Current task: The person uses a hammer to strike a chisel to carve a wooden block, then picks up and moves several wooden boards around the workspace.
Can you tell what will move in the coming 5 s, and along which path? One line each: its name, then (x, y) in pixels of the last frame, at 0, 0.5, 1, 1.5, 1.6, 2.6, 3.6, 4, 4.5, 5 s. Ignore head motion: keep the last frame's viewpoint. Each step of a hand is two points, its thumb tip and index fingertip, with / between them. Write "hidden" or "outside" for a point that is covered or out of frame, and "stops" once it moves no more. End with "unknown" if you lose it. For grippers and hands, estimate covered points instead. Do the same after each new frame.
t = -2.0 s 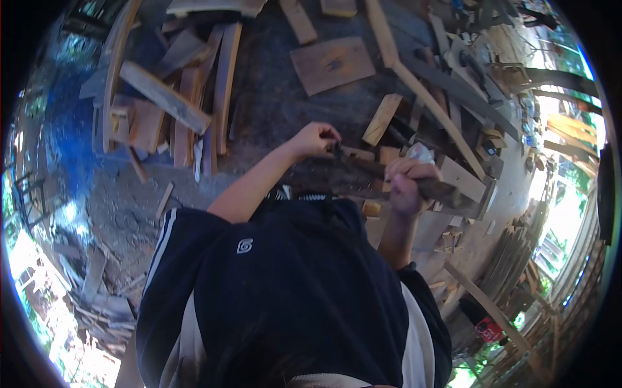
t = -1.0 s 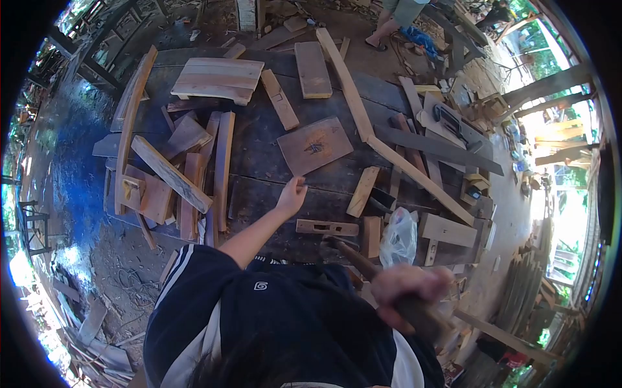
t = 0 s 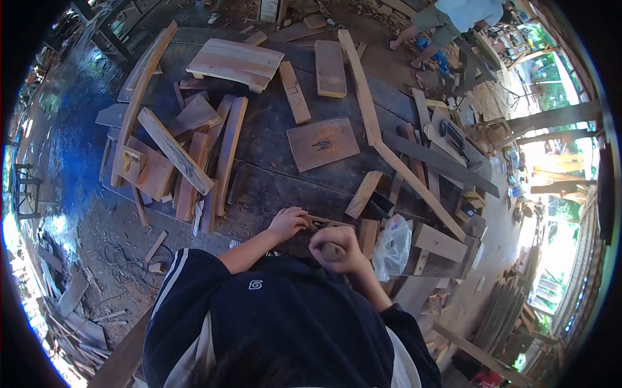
claw hammer with wooden handle: (329, 249) (282, 242) (298, 240) (305, 240) (305, 242) (260, 237) (303, 240) (305, 242) (310, 245) (354, 242)
left hand: (303, 228)/(307, 221) (304, 226)/(308, 221) (296, 223)/(299, 218) (293, 225)/(298, 220) (294, 228)/(298, 218) (294, 228)/(297, 219) (290, 229)/(299, 218) (292, 231)/(300, 218) (294, 231)/(303, 219) (300, 227)/(306, 213)
right hand: (312, 253)/(316, 250) (279, 244)/(277, 240) (287, 241)/(289, 236) (293, 237)/(295, 238) (291, 245)/(293, 240) (257, 239)/(258, 237) (302, 247)/(306, 246) (298, 249)/(299, 249) (306, 251)/(307, 250) (385, 279)/(390, 276)

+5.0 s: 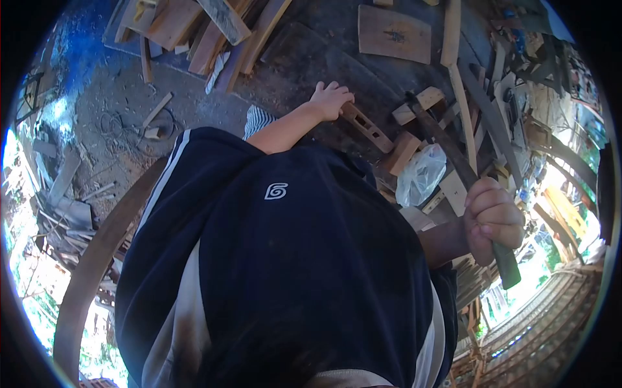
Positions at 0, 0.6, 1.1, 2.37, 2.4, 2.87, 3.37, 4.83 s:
claw hammer with wooden handle: (459, 163) (451, 195) (446, 227) (431, 215) (431, 215) (410, 189) (380, 192) (351, 141)
left hand: (340, 111)/(353, 99) (388, 123)/(385, 127) (404, 42)/(399, 40) (397, 35)/(396, 32) (397, 35)/(396, 31) (329, 124)/(334, 105) (362, 180)/(374, 172) (358, 156)/(360, 140)
right hand: (478, 230)/(487, 229) (456, 214)/(468, 220) (440, 218)/(446, 222) (424, 205)/(429, 209) (424, 205)/(428, 209) (404, 178)/(408, 181) (396, 219)/(414, 202) (453, 250)/(459, 244)

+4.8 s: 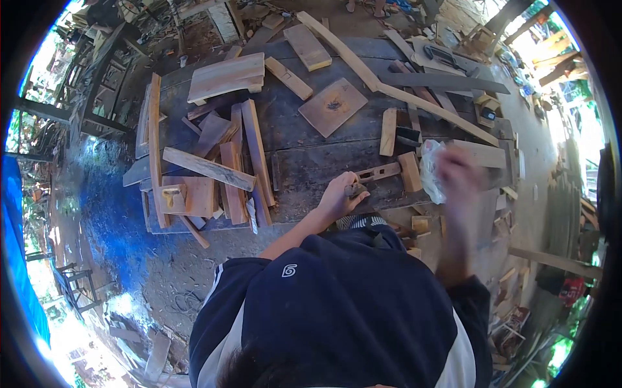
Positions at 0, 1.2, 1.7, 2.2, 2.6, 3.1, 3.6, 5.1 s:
claw hammer with wooden handle: (354, 190) (387, 206) (383, 210) (379, 214) (385, 214) (412, 214) (410, 203) (409, 199)
slotted wooden block: (376, 174) (376, 174) (376, 174) (376, 174) (372, 173) (372, 177) (348, 181) (344, 182)
left hand: (366, 195)/(357, 185) outside unknown
right hand: (439, 177)/(437, 170) (376, 197)/(374, 198) (374, 199)/(373, 200) (372, 199)/(370, 201) (378, 198)/(376, 201) (405, 199)/(400, 200) (409, 192)/(401, 198) (415, 205)/(410, 207)

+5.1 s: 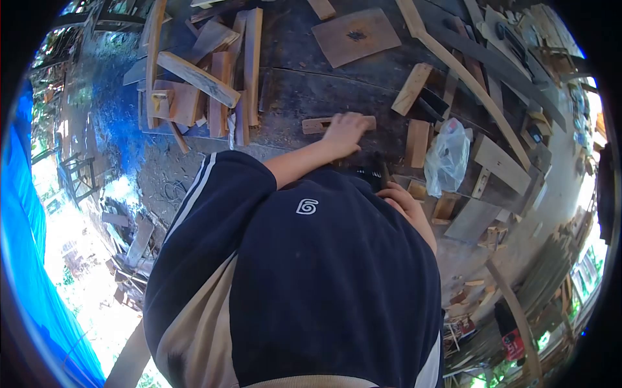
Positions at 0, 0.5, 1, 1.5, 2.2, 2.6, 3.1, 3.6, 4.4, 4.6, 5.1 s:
claw hammer with wooden handle: (388, 186) (399, 190) (421, 209) (494, 194) (497, 117) stops
slotted wooden block: (337, 124) (352, 126) (429, 112) (460, 120) stops
rectangular wooden board holding nails: (356, 37) (356, 37) (356, 37) (356, 37) (356, 37) (356, 37) (356, 37) (357, 36) (384, 52) (394, 57) (407, 62)
wide pale wooden plank: (502, 165) (502, 165) (502, 165) (502, 165) (502, 165) (505, 168) (508, 193) (496, 248) (486, 190) (466, 141) (381, 81)
left hand: (358, 154)/(367, 133) (330, 144)/(329, 128) (424, 128)/(413, 112) (436, 139)/(437, 134) (344, 143)/(345, 140) (324, 142)/(323, 139) (285, 168)/(284, 167) (332, 65)/(311, 25) (378, 84)/(351, 42) (390, 93)/(363, 52) (358, 81)/(353, 76)
right hand: (386, 201)/(382, 198) (410, 197)/(407, 186) (421, 220)/(417, 214) (489, 201)/(495, 185) (484, 121)/(497, 117) (491, 134)/(496, 164) (505, 188)/(501, 186) (482, 271)/(483, 255) (439, 255)/(456, 230) (427, 233)/(446, 197) (380, 175)/(402, 130)

